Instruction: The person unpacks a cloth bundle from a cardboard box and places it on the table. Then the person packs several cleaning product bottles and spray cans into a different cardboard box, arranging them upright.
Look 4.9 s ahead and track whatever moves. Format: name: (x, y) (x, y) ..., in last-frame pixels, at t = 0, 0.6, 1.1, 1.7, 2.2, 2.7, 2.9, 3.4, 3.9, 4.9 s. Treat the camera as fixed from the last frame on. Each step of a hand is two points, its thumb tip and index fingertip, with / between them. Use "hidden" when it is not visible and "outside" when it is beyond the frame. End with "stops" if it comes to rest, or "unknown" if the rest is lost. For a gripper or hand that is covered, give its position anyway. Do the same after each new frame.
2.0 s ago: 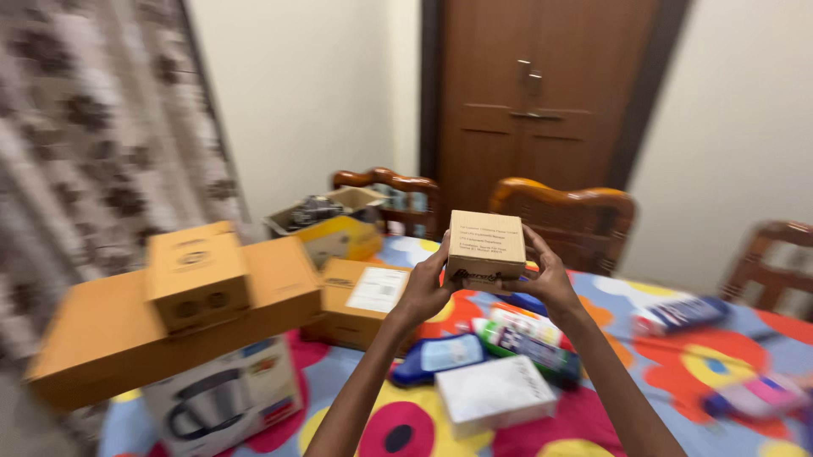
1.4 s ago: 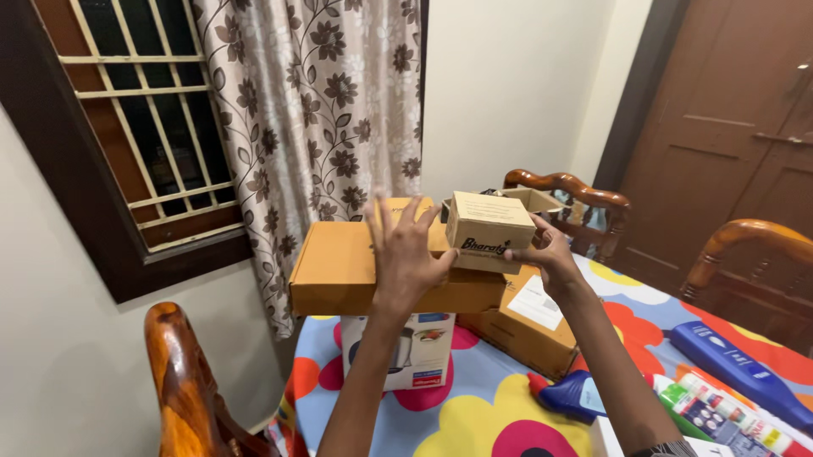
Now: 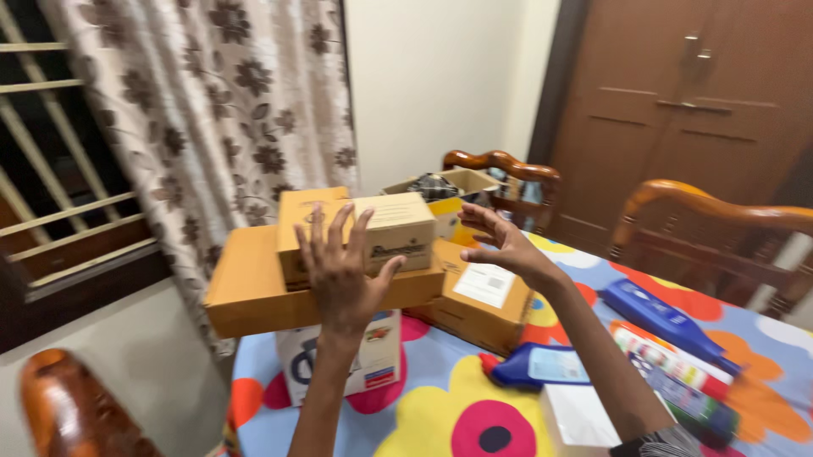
open yellow and black cardboard box: (447, 206) (447, 206) (447, 206) (447, 197) (496, 159) (604, 180) (654, 194) (776, 273) outside outside
black and cream patterned cloth bundle: (433, 188) (433, 188) (433, 188) (433, 188) (433, 188) (433, 188) (433, 188) (766, 315) outside (592, 261)
left hand: (402, 261)/(368, 211) (560, 325)/(555, 297) (486, 257)/(469, 234) (435, 209)/(420, 182) (472, 192)/(470, 193) (547, 243)/(549, 240) (595, 261)/(584, 253) (713, 338)/(778, 294) outside/(805, 243) (595, 284)/(612, 264)
right hand: (463, 259)/(465, 206) (618, 353)/(612, 311) (538, 306)/(538, 277) (521, 270)/(523, 250) (542, 256)/(552, 237) (635, 232)/(616, 232) (703, 251)/(673, 251) outside outside outside

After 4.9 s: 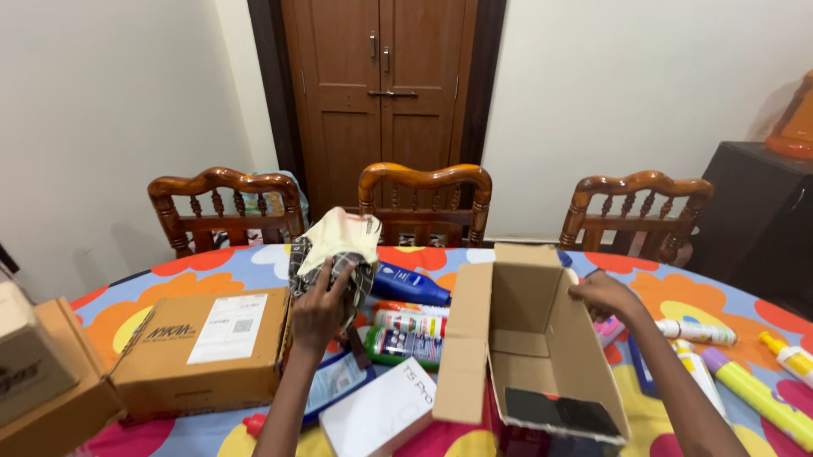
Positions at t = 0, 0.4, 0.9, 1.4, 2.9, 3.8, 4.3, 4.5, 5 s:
open yellow and black cardboard box: (540, 349) (537, 350) (550, 380) (532, 368) (534, 306) (536, 341) (592, 376) (573, 368) (618, 374)
black and cream patterned cloth bundle: (335, 264) (318, 275) (322, 294) (319, 309) stops
left hand: (344, 287)/(350, 263) (328, 307)/(358, 288) (345, 332)/(366, 304) (446, 292)/(439, 289) (482, 330)/(469, 281) (273, 350)/(246, 335) (298, 340)/(293, 321) (369, 340)/(362, 309) (297, 341)/(276, 315)
right hand: (572, 289)/(582, 305) (555, 300)/(564, 306) (584, 354)/(584, 350) (578, 342)/(575, 348) (571, 326)/(571, 319) (583, 323)/(579, 318) (617, 323)/(623, 306) (579, 319)/(591, 303) (414, 337)/(418, 318)

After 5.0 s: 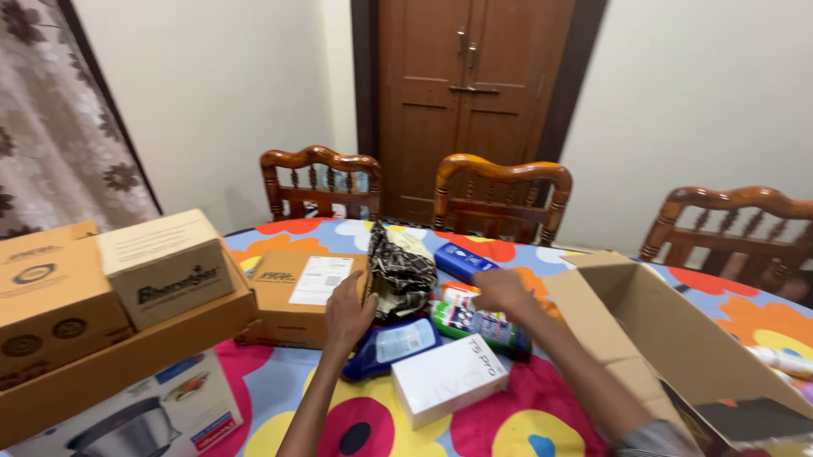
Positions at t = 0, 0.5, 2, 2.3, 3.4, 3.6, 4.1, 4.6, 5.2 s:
black and cream patterned cloth bundle: (401, 269) (384, 261) outside outside outside stops
brown Nykaa box with white shipping label: (302, 296) (302, 296) (302, 296) (302, 296) (302, 296) (302, 296) (302, 296) (329, 303) (312, 294)
left hand: (375, 294)/(359, 270) (317, 321)/(300, 295) (73, 237)/outside (90, 256)/outside outside outside (199, 277)/(182, 264) (289, 296)/(273, 290) (257, 333)/(244, 338)
right hand: (477, 306)/(481, 290) (403, 279)/(409, 252) (97, 274)/(127, 182) (118, 280)/(136, 205) (253, 267)/(261, 233) (267, 269)/(274, 239) (294, 264)/(298, 237) (364, 301)/(386, 293) (355, 293)/(363, 281)

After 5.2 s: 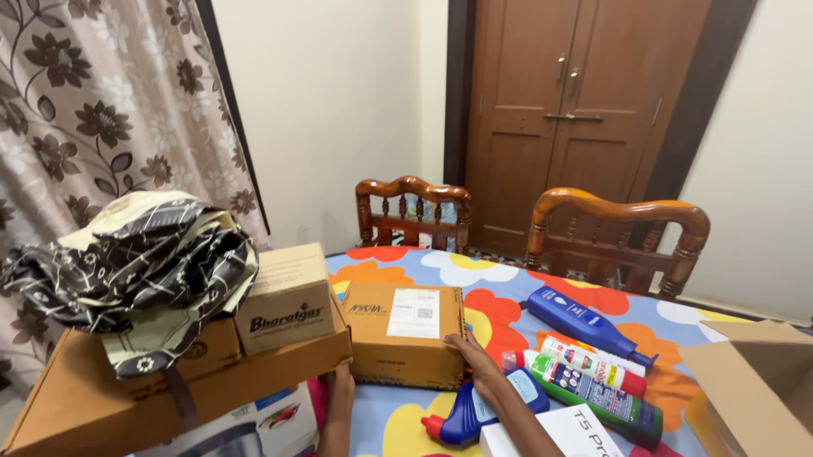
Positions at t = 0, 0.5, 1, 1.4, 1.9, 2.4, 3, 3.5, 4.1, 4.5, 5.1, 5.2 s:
open yellow and black cardboard box: (756, 387) (756, 387) (756, 387) (756, 387) outside (644, 392) (578, 355) outside outside outside outside outside
brown Nykaa box with white shipping label: (400, 330) (408, 334) (451, 305) (607, 306) outside outside (723, 427) (695, 413) (659, 394) (633, 381) stops
green and dark blue spray can: (591, 397) (591, 397) (591, 397) (591, 397) (591, 397) (591, 397) (591, 397) (591, 397) (591, 397) (536, 372) (491, 354) (482, 349)
white T5 Pro phone box: (559, 437) (559, 437) (559, 437) (559, 437) (559, 437) (559, 437) (559, 437) (559, 437) (559, 437) (559, 437) (525, 447) (509, 442)
blue toilet cleaner bottle with red cap: (489, 404) (489, 404) (489, 404) (489, 404) (489, 404) (489, 404) (489, 404) (489, 404) (489, 404) (489, 404) (489, 404) (456, 404)
left hand: (346, 363)/(334, 365) (350, 358)/(336, 359) (385, 319)/(384, 315) (490, 299)/(505, 292) (792, 432)/(713, 368) (579, 326)/(577, 287) (523, 293)/(530, 244) (692, 404)/(731, 335) (636, 366)/(628, 338) (621, 394)/(604, 358) (564, 398)/(549, 362) (545, 393)/(538, 373)
right hand: (446, 337)/(453, 324) (454, 331)/(452, 334) (535, 307)/(509, 307) (721, 317)/(683, 303) outside outside outside/(808, 440) outside outside outside outside outside

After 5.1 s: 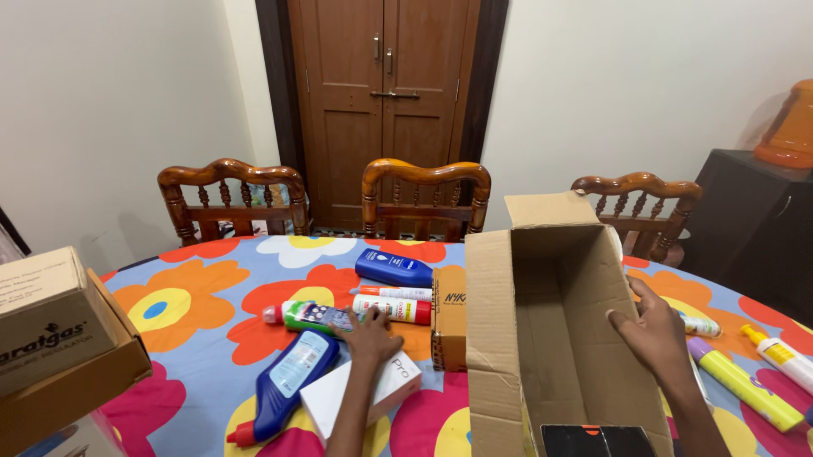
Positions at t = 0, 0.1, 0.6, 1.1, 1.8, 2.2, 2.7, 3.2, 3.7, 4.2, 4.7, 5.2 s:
open yellow and black cardboard box: (565, 343) (567, 340) (551, 316) (539, 317) (532, 294) (532, 306) (547, 332) (671, 325) (696, 326) (623, 319) (581, 311) (460, 299)
brown Nykaa box with white shipping label: (450, 315) (450, 315) (450, 315) (450, 315) (450, 315) (450, 315) (450, 315) (491, 302) (466, 307) (432, 294) (443, 292) (443, 292)
green and dark blue spray can: (318, 317) (308, 315) (298, 316) stops
white spray can with red cap: (391, 310) (391, 310) (388, 306) (338, 306) (344, 308) stops
slim white can with orange cap: (394, 293) (394, 293) (379, 290) (329, 293) (341, 298) stops
large blue Nivea pump bottle: (394, 269) (394, 269) (394, 269) (394, 269) (375, 269) (313, 271) (286, 339) (285, 348) stops
white T5 Pro phone box: (361, 392) (349, 393) (361, 373) stops
left hand: (398, 340)/(385, 312) (383, 340)/(378, 325) (427, 325)/(433, 283) (369, 325)/(373, 304) (416, 276)/(420, 260) (358, 291)/(365, 284) (382, 328)/(384, 296) (548, 349)/(552, 314) (542, 338)/(559, 321) (503, 319)/(519, 300) (459, 269)/(471, 274) (422, 271)/(394, 240)
right hand: (610, 314)/(624, 277) (611, 313)/(624, 276) (600, 309)/(612, 271) (588, 303)/(595, 269) (585, 308)/(601, 277) (586, 309)/(598, 274) (592, 311)/(600, 288) (728, 314)/(735, 312) (748, 346)/(747, 340) (676, 319)/(672, 316) (629, 304)/(626, 303) (513, 271)/(518, 266)

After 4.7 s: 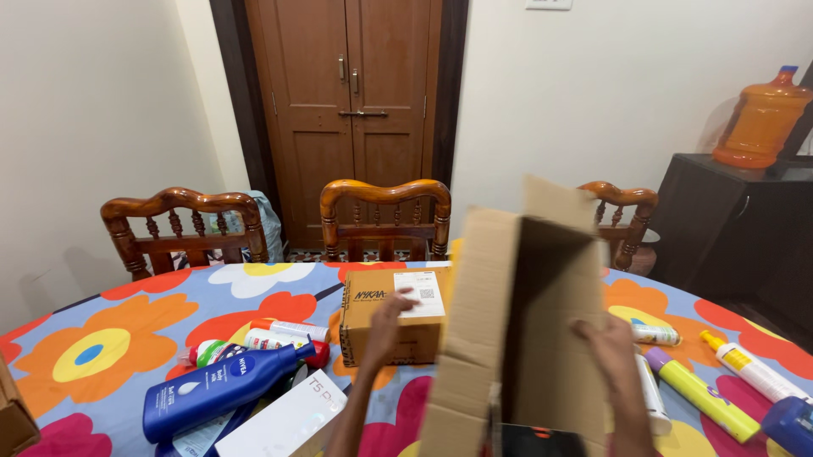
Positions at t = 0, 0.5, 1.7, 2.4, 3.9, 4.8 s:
open yellow and black cardboard box: (533, 333) (407, 325) (387, 326) stops
dark blue Domex bottle: (499, 273) (499, 273) (499, 273) (511, 276) (601, 388) (558, 373)
pink bottle with blue cap: (532, 318) (532, 318) (536, 300) (526, 306) (532, 324) (532, 324)
left hand: (400, 295)/(417, 299) (350, 302)/(326, 268) (503, 312)/(494, 290) (505, 292)/(492, 273) (565, 378)/(591, 331) (566, 393)/(537, 358)
right hand: (576, 325)/(575, 323) (455, 295)/(462, 289) (535, 307)/(533, 290) (534, 293)/(535, 289) (587, 398)/(577, 372) (570, 407)/(580, 392)

